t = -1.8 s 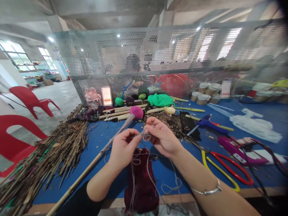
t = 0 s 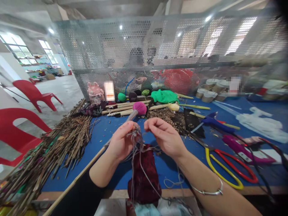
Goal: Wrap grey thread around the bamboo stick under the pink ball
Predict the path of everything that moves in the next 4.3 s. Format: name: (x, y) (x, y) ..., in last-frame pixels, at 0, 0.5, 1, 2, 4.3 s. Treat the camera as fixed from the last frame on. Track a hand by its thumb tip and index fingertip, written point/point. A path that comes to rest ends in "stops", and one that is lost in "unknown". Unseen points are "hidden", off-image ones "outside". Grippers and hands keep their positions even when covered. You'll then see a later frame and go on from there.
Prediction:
grey thread: (137, 143) (139, 146) (141, 147) (148, 172) outside
left hand: (136, 123)/(136, 130) (139, 122)/(137, 137) (135, 125)/(134, 136) (106, 129)/(127, 118) outside
right hand: (150, 126)/(148, 129) (145, 128)/(146, 132) (150, 131)/(148, 128) (180, 147)/(162, 146) (219, 174)/(190, 194)

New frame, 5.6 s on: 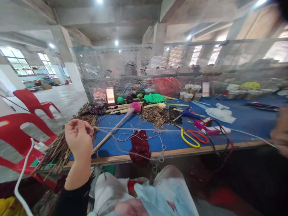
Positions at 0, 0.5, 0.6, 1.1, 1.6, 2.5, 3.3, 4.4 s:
grey thread: (135, 137) (139, 147) (136, 145) (143, 149) (139, 149) (138, 149) (134, 150) (137, 155)
left hand: (83, 120)/(79, 122) (119, 130)/(115, 127) (121, 130)/(118, 126) (144, 133)/(140, 121) (130, 136)/(129, 143) (131, 137)/(131, 137) (131, 139)/(130, 142) (136, 144)/(135, 145)

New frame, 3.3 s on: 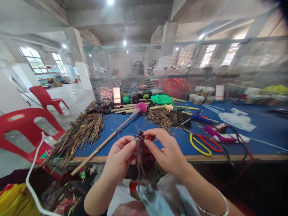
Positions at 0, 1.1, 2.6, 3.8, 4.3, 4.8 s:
grey thread: (140, 153) (142, 159) (145, 153) (138, 122) (137, 121) (133, 112)
left hand: (137, 142)/(135, 144) (142, 147)/(141, 148) (141, 146)/(139, 151) (87, 90)/(73, 82) (110, 103)/(99, 92) (129, 94)/(113, 81)
right hand: (148, 142)/(145, 139) (149, 144)/(147, 148) (164, 130)/(163, 139) (226, 148)/(222, 159) unknown

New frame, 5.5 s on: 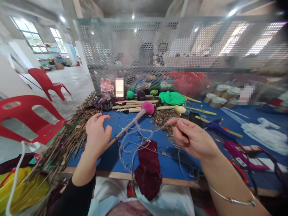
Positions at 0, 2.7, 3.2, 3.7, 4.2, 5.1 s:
grey thread: (140, 137) (185, 142) (180, 146) (174, 168) (178, 168) (171, 161)
left hand: (108, 126)/(108, 118) (101, 103)/(103, 104) (83, 109)/(83, 111) (81, 110)/(76, 114) (103, 129)/(99, 122) (171, 172)/(170, 155)

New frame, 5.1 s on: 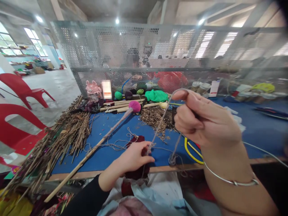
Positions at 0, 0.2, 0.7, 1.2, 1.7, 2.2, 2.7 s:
grey thread: (151, 147) (148, 139) (135, 137) (128, 132) (127, 131) (124, 143) (124, 145)
left hand: (155, 159)/(154, 145) (140, 139)/(142, 140) (134, 119)/(136, 128) (102, 112)/(102, 107) (100, 129)/(96, 125) (106, 133)/(104, 136) (108, 142)/(107, 135)
right hand: (189, 94)/(176, 98) (206, 96)/(195, 99) (140, 146)/(132, 135) (136, 128)/(135, 133) (140, 122)/(139, 126) (141, 144)/(142, 151) (139, 143)/(137, 150)

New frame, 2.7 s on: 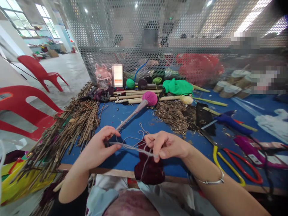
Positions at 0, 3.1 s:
grey thread: (137, 150) (144, 158)
left hand: (118, 141)/(117, 133) (124, 191)/(127, 184)
right hand: (161, 156)/(155, 162) (153, 158)/(148, 163)

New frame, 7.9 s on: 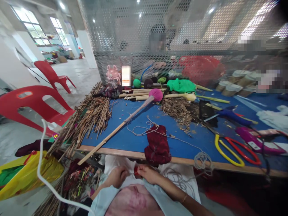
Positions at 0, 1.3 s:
grey thread: (173, 171) (179, 181)
left hand: (129, 170)/(130, 177) (113, 148)/(115, 144)
right hand: (139, 173)/(138, 176) (185, 136)/(174, 135)

